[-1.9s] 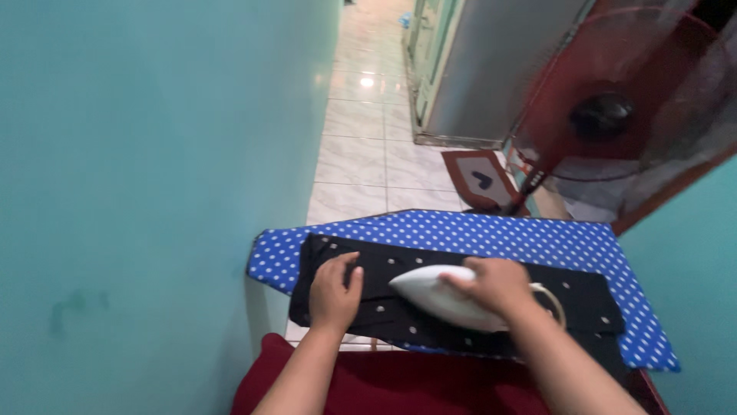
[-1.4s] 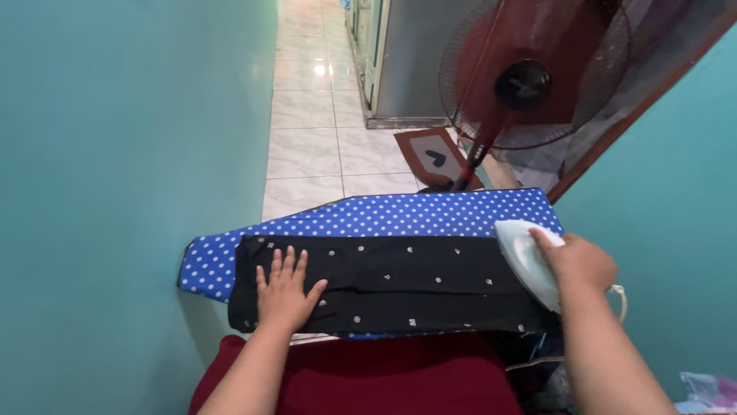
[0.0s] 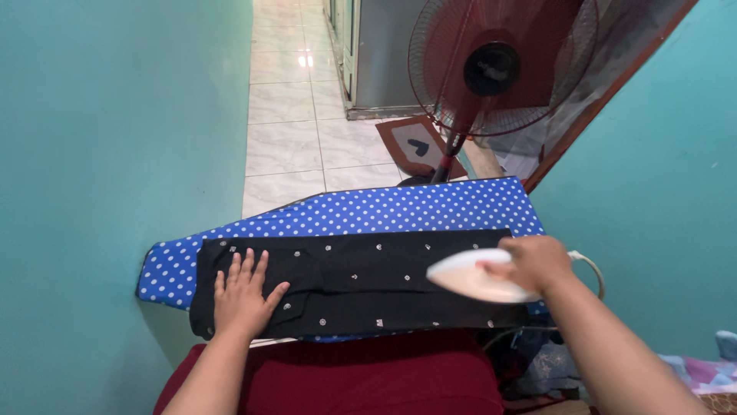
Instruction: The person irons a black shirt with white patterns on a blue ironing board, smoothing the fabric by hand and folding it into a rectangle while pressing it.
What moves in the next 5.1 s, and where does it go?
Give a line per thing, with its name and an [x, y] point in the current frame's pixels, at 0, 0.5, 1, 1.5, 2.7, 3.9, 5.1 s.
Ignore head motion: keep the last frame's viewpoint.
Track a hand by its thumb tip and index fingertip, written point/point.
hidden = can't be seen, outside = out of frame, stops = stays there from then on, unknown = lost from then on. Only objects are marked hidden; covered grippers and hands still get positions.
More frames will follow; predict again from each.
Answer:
white clothes iron: [487, 274] [540, 244] [547, 248] [547, 248] [528, 244] [374, 233] [387, 280]
black shirt with white patterns: [357, 285] [357, 285] [361, 283] [302, 291] [308, 284] stops
left hand: [286, 286]/[262, 252] [281, 286]/[257, 253] [376, 341]/[365, 294] [341, 271]/[349, 263] [334, 272]/[323, 271] [323, 270]/[322, 258] [323, 304]/[323, 292]
right hand: [483, 265]/[503, 251] [543, 207]/[567, 212] [495, 282]/[520, 285] [387, 266]/[400, 251] [529, 234]/[554, 224] [361, 211]/[392, 207] [375, 272]/[408, 264]

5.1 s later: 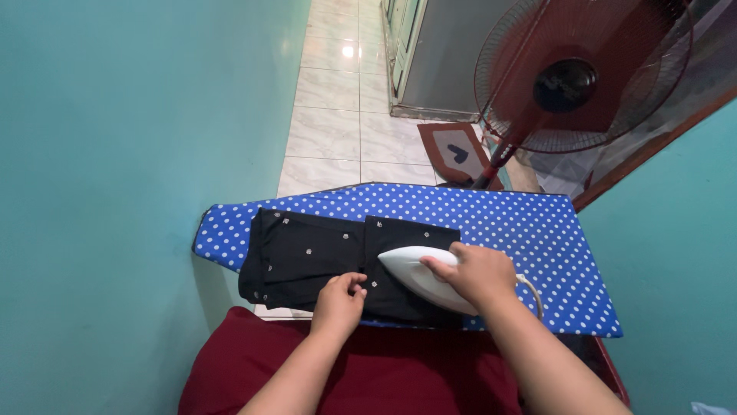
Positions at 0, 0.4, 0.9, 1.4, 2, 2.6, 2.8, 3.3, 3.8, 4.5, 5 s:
white clothes iron: [435, 278] [435, 319] [484, 287] [442, 282] [417, 281] [392, 268] [389, 280] [401, 307] [523, 285] [540, 277] [540, 277]
left hand: [363, 290]/[363, 279] [361, 292]/[360, 284] [372, 301]/[373, 283] [367, 297]/[371, 279] [366, 299]/[369, 280] [342, 287]/[345, 272] [342, 286]/[344, 275] [354, 290]/[353, 279] [364, 275]/[360, 262] [372, 238]/[377, 226] [375, 246]/[374, 223]
right hand: [423, 269]/[454, 267] [431, 329]/[457, 308] [486, 271]/[499, 273] [447, 251]/[451, 261] [421, 247]/[427, 254] [396, 236]/[399, 244] [392, 243]/[398, 252] [402, 280]/[416, 283] [526, 255]/[538, 260] [453, 231]/[453, 231] [449, 227]/[455, 222]

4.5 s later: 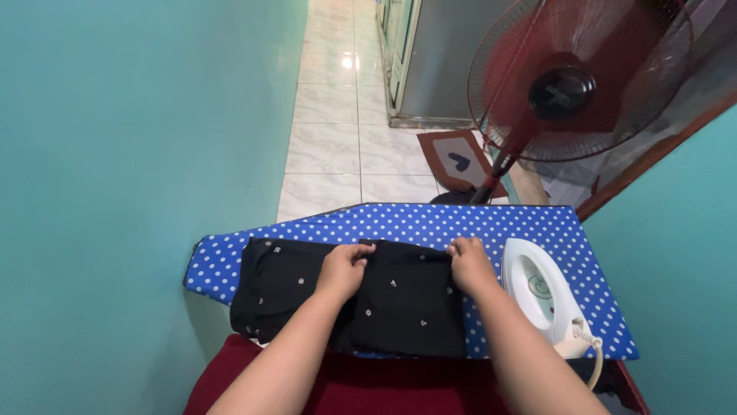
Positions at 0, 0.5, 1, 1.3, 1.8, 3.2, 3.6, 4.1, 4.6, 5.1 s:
white clothes iron: [542, 294] [542, 294] [542, 294] [531, 297] [424, 270] [532, 290] [536, 298] stops
black shirt with white patterns: [350, 296] [349, 295] [346, 293] [346, 293] [346, 293] [346, 293] [351, 297] [291, 304] [349, 289] [374, 296]
left hand: [366, 260]/[371, 247] [369, 269]/[367, 244] [368, 295]/[368, 274] [364, 326]/[363, 307] [362, 328]/[361, 302] [357, 340]/[357, 304] [400, 375]/[371, 306] [314, 336]/[325, 326] [362, 331]/[368, 339] [324, 307]/[310, 300]
right hand: [450, 247]/[451, 246] [446, 244]/[452, 238] [454, 273]/[493, 239] [511, 269]/[542, 276] [398, 246]/[428, 246] [513, 253]/[551, 235] [450, 305]/[466, 293] [314, 241]/[328, 216] [400, 266]/[427, 249] [381, 281]/[393, 241]

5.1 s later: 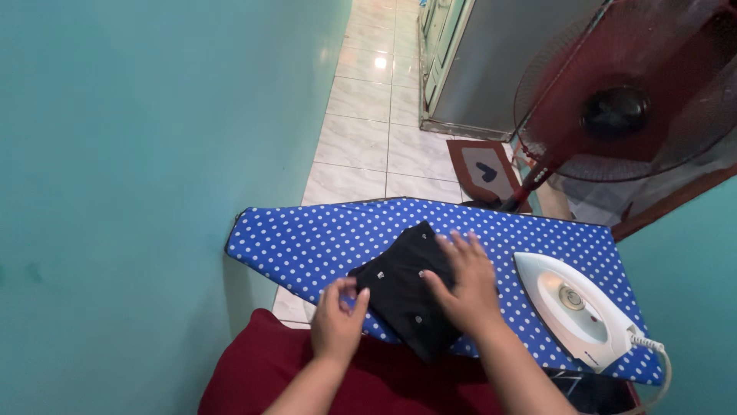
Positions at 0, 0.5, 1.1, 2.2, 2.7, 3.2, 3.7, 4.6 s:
white clothes iron: [573, 308] [573, 308] [573, 308] [458, 280] [452, 274] [476, 286] [462, 278] [444, 261]
black shirt with white patterns: [416, 289] [423, 297] [433, 294] [415, 298] stops
left hand: [365, 295]/[351, 287] [367, 276]/[353, 279] [415, 285]/[397, 247] [369, 290]/[354, 284] [361, 276]/[352, 280] [359, 278]/[353, 280] stops
right hand: [427, 276]/[442, 238] [405, 282]/[429, 245] [415, 345]/[466, 287] [442, 253]/[470, 254] [440, 247]/[468, 251] [466, 253]/[492, 257] [452, 253]/[479, 247] [427, 234]/[455, 233]

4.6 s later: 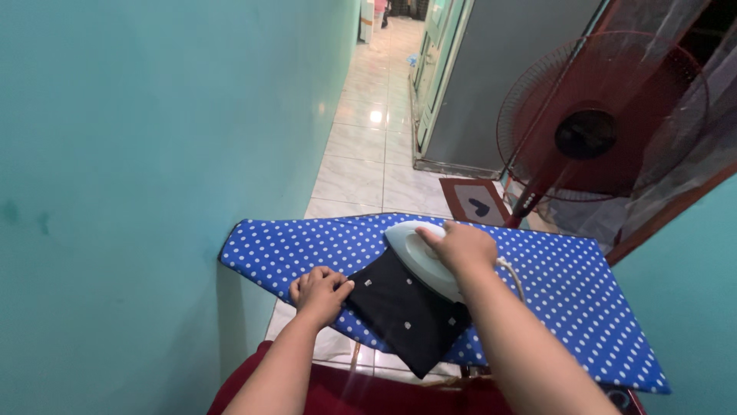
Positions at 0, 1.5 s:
white clothes iron: [433, 258] [421, 312]
right hand: [416, 231]/[445, 234] [405, 284]/[440, 287]

